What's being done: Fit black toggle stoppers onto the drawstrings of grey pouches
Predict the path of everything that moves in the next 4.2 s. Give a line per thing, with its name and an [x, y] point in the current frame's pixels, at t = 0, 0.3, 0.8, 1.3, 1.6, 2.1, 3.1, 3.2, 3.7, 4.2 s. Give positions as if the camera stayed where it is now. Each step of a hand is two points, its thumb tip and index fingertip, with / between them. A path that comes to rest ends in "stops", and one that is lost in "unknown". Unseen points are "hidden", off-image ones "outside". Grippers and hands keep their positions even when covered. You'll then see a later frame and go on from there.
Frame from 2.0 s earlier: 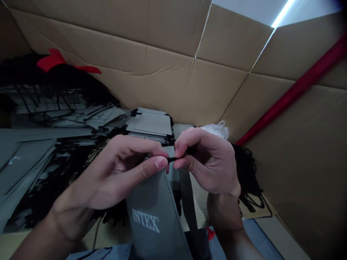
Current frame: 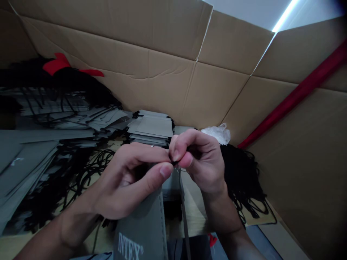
grey INTEX drawstring pouch: [142, 227] [147, 223] [147, 217] [144, 215] [143, 216] [143, 217] [167, 203] [159, 222] [128, 209] [132, 196]
grey INTEX drawstring pouch: [184, 213] [184, 204] [189, 184] [184, 187] [184, 189] [187, 189] [200, 198] [195, 202] [198, 206] [205, 202]
left hand: [173, 163]/[156, 189] [170, 157]/[155, 183] [173, 149]/[174, 151] [170, 143]/[169, 159] [172, 145]/[172, 160] [173, 148]/[170, 163] [176, 167]/[171, 181] [174, 172]/[161, 193] [126, 130]/[121, 167] [131, 177]/[124, 190]
right hand: [169, 170]/[174, 161] [171, 166]/[174, 149] [198, 141]/[204, 125] [178, 160]/[202, 146] [177, 162]/[199, 149] [177, 160]/[190, 146] [169, 160]/[175, 160] [172, 163]/[175, 164] [157, 172]/[157, 140] [169, 153]/[171, 153]

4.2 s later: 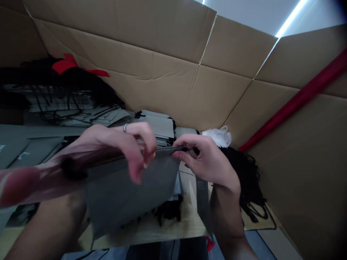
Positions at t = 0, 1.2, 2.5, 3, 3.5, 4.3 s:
grey INTEX drawstring pouch: [133, 191] [165, 176] [166, 179] [172, 183] [171, 184] [175, 187]
grey INTEX drawstring pouch: [203, 202] [208, 196] [215, 203] [216, 208] [216, 206] [218, 204]
left hand: [135, 170]/[126, 185] [172, 151]/[174, 153] [169, 155]/[171, 156] [169, 159]/[175, 161] [165, 164]/[174, 167] [170, 157]/[175, 158]
right hand: [170, 153]/[172, 153] [173, 151]/[178, 139] [181, 158]/[180, 159] [182, 158]/[179, 159] [180, 156]/[176, 159] [180, 158]/[179, 155]

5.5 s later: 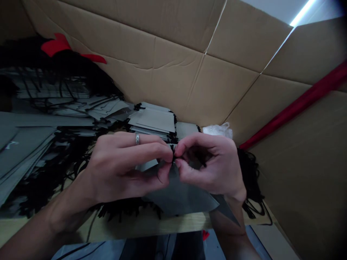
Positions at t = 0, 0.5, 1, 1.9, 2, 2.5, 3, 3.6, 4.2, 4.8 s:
grey INTEX drawstring pouch: [178, 189] [182, 192] [183, 193] [178, 182] [179, 182] [180, 188] [181, 198] [180, 186] [186, 195] [182, 199]
grey INTEX drawstring pouch: [225, 206] hidden hidden [220, 200] [222, 202] [207, 180] [212, 188] [221, 205] [228, 219] hidden
left hand: [168, 161]/[169, 163] [169, 158]/[172, 159] [168, 160]/[171, 161] [180, 149]/[182, 148] [179, 148]/[181, 149] [180, 145]/[181, 154] [180, 144]/[178, 152] [175, 147]/[184, 147] [170, 161]/[175, 159] [172, 161]/[171, 161]
right hand: [177, 164]/[176, 161] [177, 158]/[178, 157] [179, 160]/[177, 163] [187, 150]/[189, 148] [188, 148]/[192, 137] [184, 143]/[182, 146] [182, 148]/[193, 142] [188, 149]/[186, 150] [182, 155]/[181, 154] [182, 155]/[177, 157]

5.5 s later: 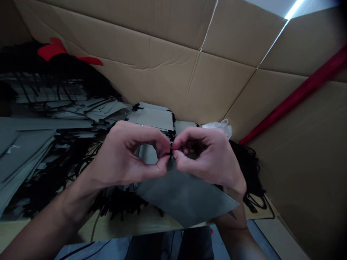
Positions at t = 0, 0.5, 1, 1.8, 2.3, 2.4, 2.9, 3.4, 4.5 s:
grey INTEX drawstring pouch: [180, 191] [178, 188] [179, 191] [184, 208] [181, 194] [179, 193] [181, 195] [178, 208] [174, 194]
left hand: [169, 154]/[167, 158] [170, 151]/[173, 153] [172, 152]/[175, 153] [168, 161]/[167, 168] [168, 157]/[172, 152] [167, 158]/[172, 152] [169, 158]/[170, 155] [167, 159]/[168, 160] [180, 151]/[178, 160]
right hand: [176, 154]/[174, 154] [181, 147]/[176, 151] [179, 145]/[174, 151] [181, 161]/[177, 164] [179, 148]/[174, 149] [178, 147]/[175, 150] [179, 148]/[173, 155] [179, 156]/[177, 159] [183, 145]/[181, 146]

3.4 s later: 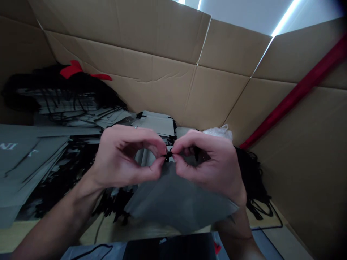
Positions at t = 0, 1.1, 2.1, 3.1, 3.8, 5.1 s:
grey INTEX drawstring pouch: [176, 199] [172, 186] [163, 203] [167, 193] [164, 198] [165, 198]
grey INTEX drawstring pouch: hidden [215, 188] [217, 196] [209, 191] [211, 193] [208, 198]
left hand: [167, 158]/[167, 157] [178, 149]/[177, 158] unknown
right hand: [177, 154]/[175, 156] [180, 145]/[178, 144] [165, 179]/[172, 163] [177, 151]/[181, 153] [176, 169]/[180, 143] [163, 175]/[169, 158]

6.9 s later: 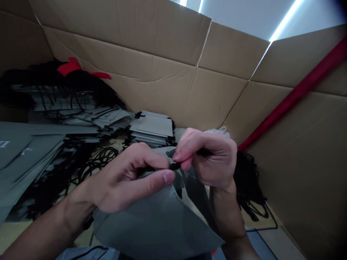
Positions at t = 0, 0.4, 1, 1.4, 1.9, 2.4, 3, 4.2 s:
grey INTEX drawstring pouch: [155, 217] [162, 216] [171, 215] [177, 199] [174, 214] [164, 216] [175, 215] [170, 212]
grey INTEX drawstring pouch: [198, 196] [206, 185] [196, 191] [195, 181] [185, 178] [194, 195] [190, 180] [197, 184]
right hand: [173, 155]/[177, 164] [211, 137]/[210, 138] [166, 158]/[186, 166] [168, 159]/[183, 167] [175, 155]/[183, 170] [163, 162]/[171, 156] [168, 163]/[175, 159] [168, 178]/[171, 160]

